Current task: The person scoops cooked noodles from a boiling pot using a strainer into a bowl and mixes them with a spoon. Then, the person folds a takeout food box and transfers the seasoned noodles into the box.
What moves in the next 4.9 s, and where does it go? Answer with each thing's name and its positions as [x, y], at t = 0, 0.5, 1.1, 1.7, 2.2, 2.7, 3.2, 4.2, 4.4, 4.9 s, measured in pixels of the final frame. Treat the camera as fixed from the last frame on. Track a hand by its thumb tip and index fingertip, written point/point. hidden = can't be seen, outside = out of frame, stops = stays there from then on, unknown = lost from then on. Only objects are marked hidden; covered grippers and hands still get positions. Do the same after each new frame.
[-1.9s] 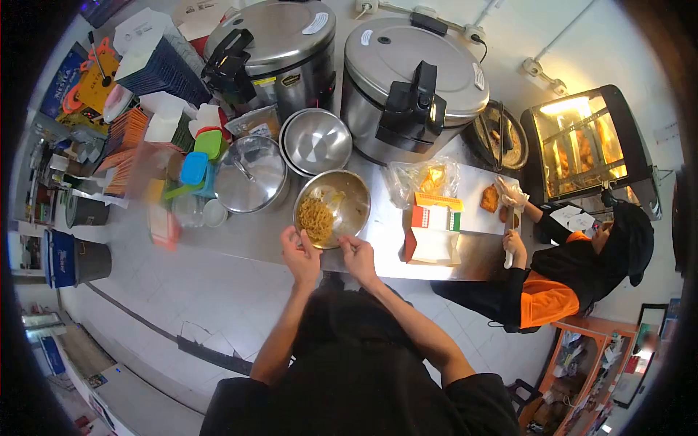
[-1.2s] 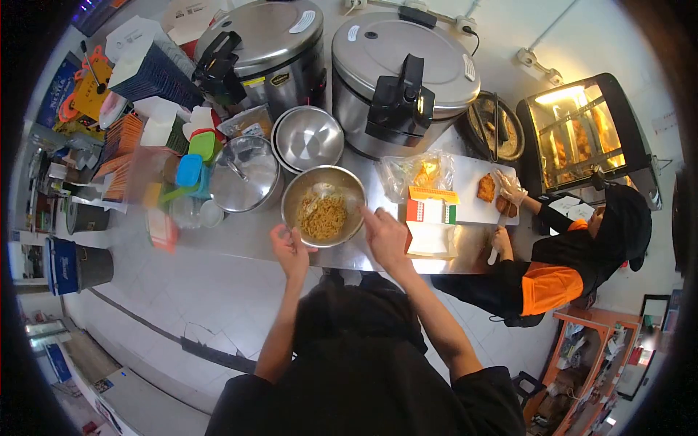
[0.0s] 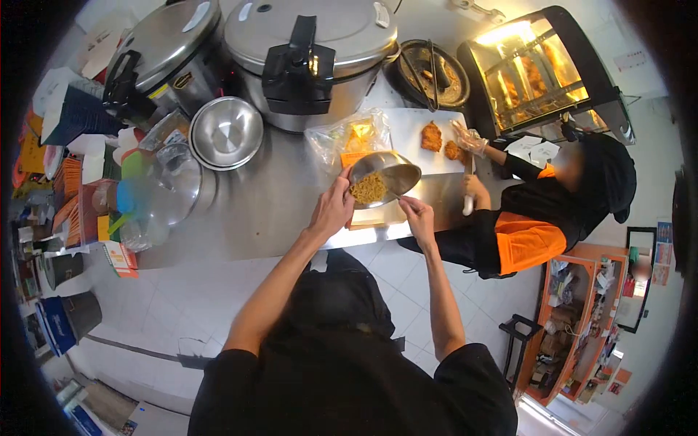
steel mixing bowl: [383, 179] [389, 184] [384, 173] [351, 173] [312, 167] [302, 180] [287, 178] [278, 174] [278, 171] [271, 174]
metal spoon: [390, 191] [405, 199] [405, 201] [383, 174] [304, 202] [321, 170] [290, 198] [273, 206] [259, 204] [287, 207]
seasoned noodles: [369, 189] [373, 203] [367, 207] stops
left hand: [347, 194]/[343, 186] [356, 203]/[354, 197] [351, 191]/[350, 186] [320, 188]/[314, 182] [289, 197]/[282, 191] [275, 207]/[267, 203] [259, 209]/[251, 204] [257, 209]/[248, 205] [255, 210]/[246, 206] [247, 209]/[239, 206]
right hand: [401, 204]/[399, 199] [412, 212]/[413, 208] [413, 209]/[412, 205] [402, 199]/[402, 191] [317, 211]/[318, 203] [332, 200]/[332, 192] [321, 215]/[319, 206] [293, 221]/[292, 214] [284, 218]/[279, 213] [310, 216]/[310, 215]

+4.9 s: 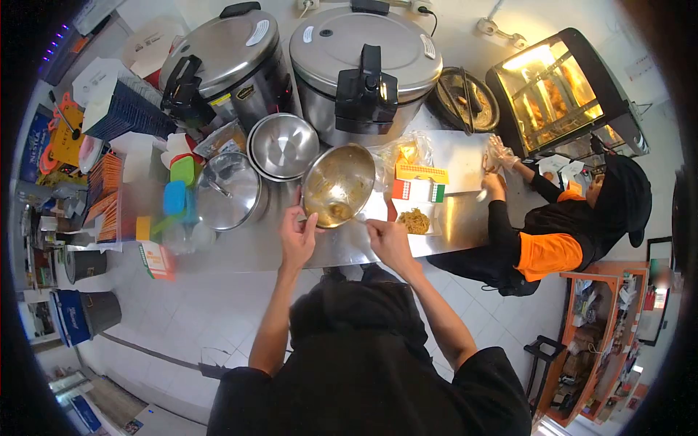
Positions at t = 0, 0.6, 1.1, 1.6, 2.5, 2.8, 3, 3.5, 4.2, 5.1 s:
steel mixing bowl: [338, 185] [323, 187] [320, 184] [314, 185] [314, 188] [308, 193] [305, 191] [309, 191] [342, 201] [344, 199]
metal spoon: [350, 216] [363, 174] [310, 211] [305, 214] [307, 216] [340, 178] [331, 200] [312, 189] [374, 203] [545, 169]
left hand: [314, 215]/[306, 213] [302, 216]/[296, 217] [302, 219]/[298, 219] [300, 221]/[293, 223] [296, 225]/[293, 227] [287, 226]/[284, 229] [286, 223]/[281, 227] [294, 225]/[291, 225] [321, 224]/[316, 225] [408, 217]/[400, 213]
right hand: [372, 225]/[371, 224] [384, 196]/[379, 191] [335, 219]/[331, 213] [322, 219]/[318, 216] [328, 215]/[320, 215] [358, 198]/[356, 191] [350, 217]/[347, 210] [339, 205]/[333, 204] [401, 217]/[393, 214] [541, 180]/[537, 177]

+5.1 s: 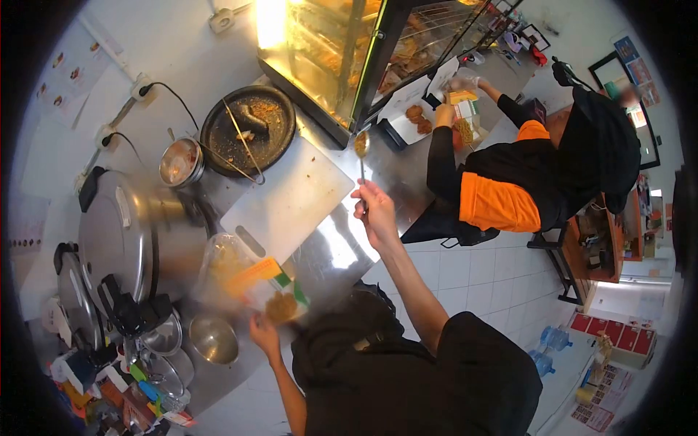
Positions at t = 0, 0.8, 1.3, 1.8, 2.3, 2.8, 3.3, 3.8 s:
steel mixing bowl: [214, 339] [214, 339] [214, 339] [214, 339] [216, 345] [230, 427] outside outside
metal spoon: [362, 161] [459, 117] [465, 130] [466, 136] [346, 312] [233, 432] outside outside
orange and white takeout box: [268, 292] [327, 235] [341, 222] [341, 222] [341, 222] [341, 222] hidden hidden
seasoned noodles: [281, 307] [337, 254] [345, 242] [345, 242] [345, 242] hidden hidden hidden
left hand: [264, 316]/[258, 314] [317, 269]/[313, 264] [276, 326]/[275, 325] [226, 373]/[229, 368] [228, 365]/[228, 365] outside/[248, 435] outside outside
right hand: [362, 188]/[357, 182] [449, 120]/[447, 122] [463, 141]/[474, 140] [467, 146]/[464, 148] [317, 296]/[320, 301] [239, 431]/[227, 428] outside outside

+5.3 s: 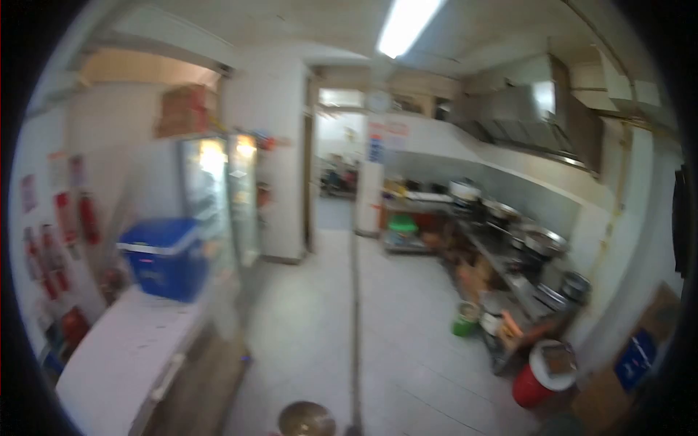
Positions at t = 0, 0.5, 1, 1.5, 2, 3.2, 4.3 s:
steel mixing bowl: hidden [337, 308] [359, 240] [379, 206] [392, 197] hidden hidden
metal spoon: hidden [341, 313] [361, 244] [381, 209] [393, 198] hidden hidden

